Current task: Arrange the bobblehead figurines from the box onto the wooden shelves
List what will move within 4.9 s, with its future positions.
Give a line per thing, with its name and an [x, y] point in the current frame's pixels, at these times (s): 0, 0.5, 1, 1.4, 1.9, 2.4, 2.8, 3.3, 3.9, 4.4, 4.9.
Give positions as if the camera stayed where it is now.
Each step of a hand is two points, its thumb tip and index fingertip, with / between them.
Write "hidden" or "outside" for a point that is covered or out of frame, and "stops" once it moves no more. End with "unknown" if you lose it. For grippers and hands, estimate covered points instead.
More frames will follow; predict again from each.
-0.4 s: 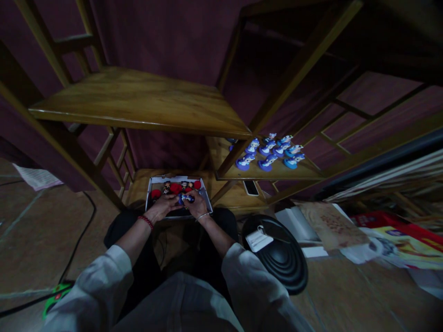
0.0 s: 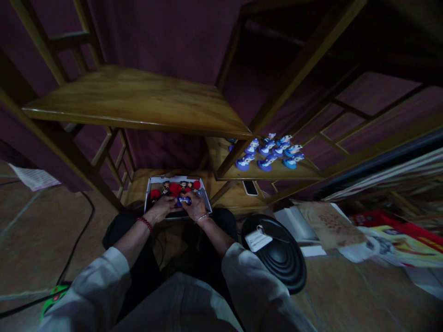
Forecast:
white bobblehead figurine with blue-purple base: [183, 199] [182, 200] [179, 198] [178, 198] [178, 194] [182, 190] [184, 190] [186, 191] [190, 193] stops
left hand: [180, 200]/[179, 201] [179, 205]/[176, 202] [179, 201]/[180, 197] [178, 200]/[179, 197] [176, 199]/[175, 195] [177, 195]/[178, 192] [177, 195]/[178, 193] [177, 195]/[178, 195] [181, 194]/[181, 196] [182, 194]/[183, 195] [181, 193]/[183, 193]
right hand: [184, 201]/[183, 199] [183, 201]/[179, 199] [181, 200]/[177, 198] [179, 199]/[176, 198] [179, 196]/[175, 192] [183, 192]/[181, 186] [184, 192]/[184, 184] [188, 194]/[186, 183] [193, 197]/[190, 189] stops

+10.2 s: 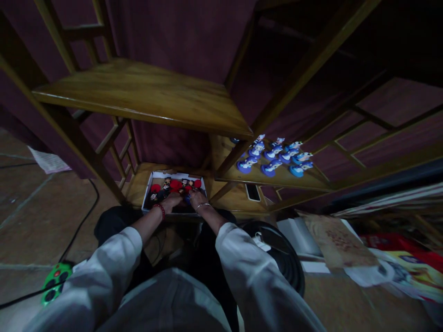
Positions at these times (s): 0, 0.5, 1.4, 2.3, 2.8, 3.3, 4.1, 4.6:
white bobblehead figurine with blue-purple base: [188, 197] [190, 196] hidden hidden hidden [196, 189] [190, 189] [189, 186]

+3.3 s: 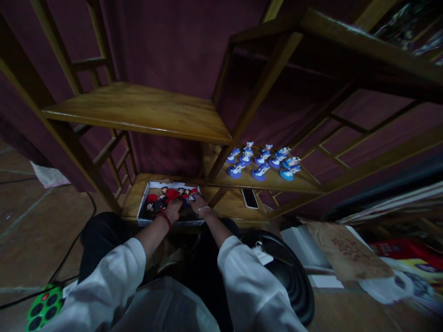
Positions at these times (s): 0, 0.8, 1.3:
white bobblehead figurine with blue-purple base: [191, 197] [185, 196] [183, 193]
left hand: [187, 201]/[185, 198] [178, 198]/[178, 196] [177, 197]/[177, 194]
right hand: [190, 201]/[188, 197] [187, 198]/[185, 192] [185, 196]/[184, 188]

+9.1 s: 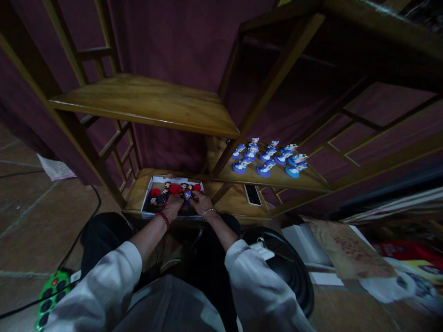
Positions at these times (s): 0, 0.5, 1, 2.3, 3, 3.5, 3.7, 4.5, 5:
white bobblehead figurine with blue-purple base: [188, 196] [189, 195] [195, 200] [241, 213] [283, 197] [296, 180] [290, 173] [283, 168] [283, 169]
right hand: [190, 200]/[188, 194] [190, 202]/[190, 196] [196, 205]/[196, 198] [239, 222]/[238, 212] [280, 206]/[282, 197] [294, 185]/[296, 180] [288, 178]/[293, 174] [280, 172]/[284, 168] [281, 173]/[284, 171]

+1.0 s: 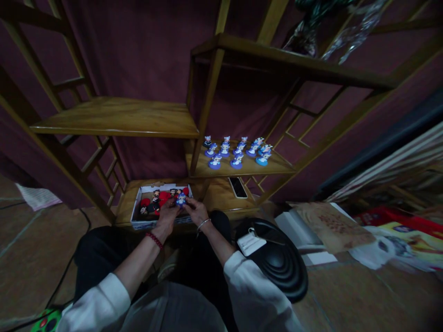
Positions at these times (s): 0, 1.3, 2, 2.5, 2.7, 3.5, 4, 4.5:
white bobblehead figurine with blue-purple base: [181, 200] [220, 203] [251, 182] [261, 167] [256, 162] [251, 159] stops
left hand: [180, 206]/[179, 197] [216, 211]/[221, 204] [242, 193]/[244, 182] [245, 184]/[250, 173] [245, 184]/[249, 171] [247, 181]/[245, 166] stops
right hand: [183, 206]/[182, 199] [219, 211]/[218, 203] [249, 190]/[250, 183] [259, 171]/[261, 167] [254, 166]/[259, 162] [249, 163]/[252, 159] stops

